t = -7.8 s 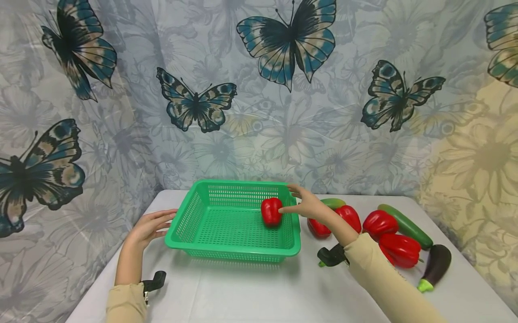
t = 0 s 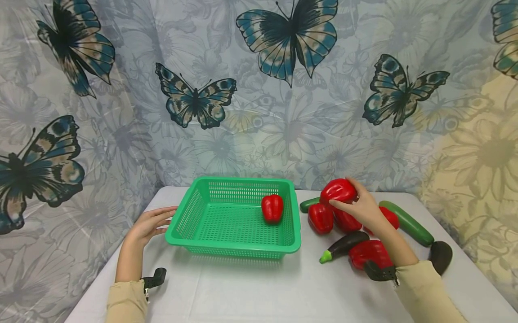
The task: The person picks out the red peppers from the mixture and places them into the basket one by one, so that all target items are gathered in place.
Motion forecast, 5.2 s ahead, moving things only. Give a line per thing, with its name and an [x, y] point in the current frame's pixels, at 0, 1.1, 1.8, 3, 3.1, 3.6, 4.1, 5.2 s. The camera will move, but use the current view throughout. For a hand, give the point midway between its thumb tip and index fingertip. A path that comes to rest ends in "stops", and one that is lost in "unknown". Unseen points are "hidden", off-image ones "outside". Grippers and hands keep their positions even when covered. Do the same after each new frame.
red bell pepper: [339, 194] [299, 182] [280, 187] [269, 207] [269, 211] [272, 219] hidden [271, 233]
right hand: [353, 189] [311, 176] [291, 182] [274, 203] [275, 207] [276, 214] unknown

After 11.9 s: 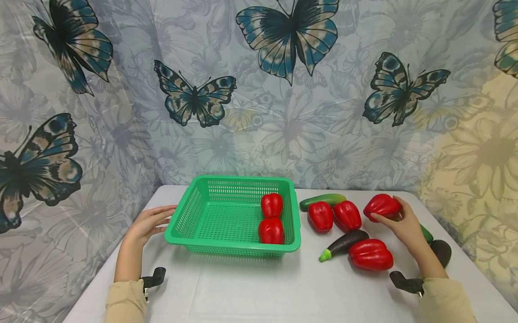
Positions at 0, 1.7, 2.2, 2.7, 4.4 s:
red bell pepper: [382, 207] [326, 182] [309, 180] [293, 179] [253, 201]
right hand: [401, 206] [343, 178] [325, 177] [308, 176] [262, 196]

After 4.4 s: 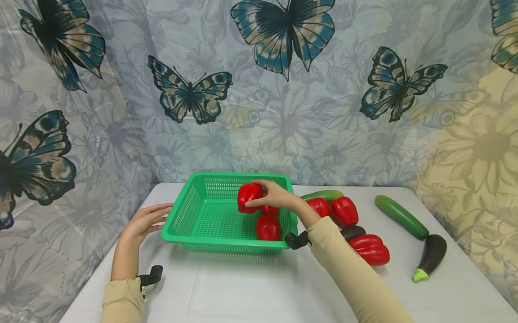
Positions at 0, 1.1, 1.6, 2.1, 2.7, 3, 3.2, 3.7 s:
red bell pepper: [250, 198] [242, 209] [243, 214] [243, 219] [243, 221] [243, 222] [244, 225] [245, 226]
right hand: [259, 193] [250, 206] unknown

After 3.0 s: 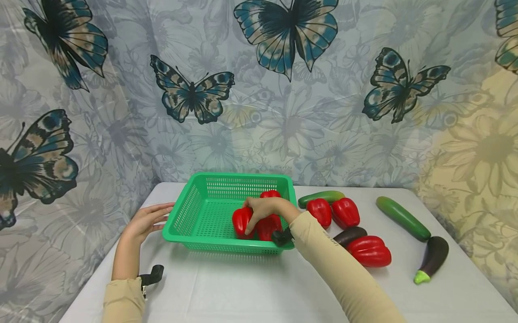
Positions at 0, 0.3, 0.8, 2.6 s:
right hand: [253, 222] [255, 225] [255, 228] [278, 203]

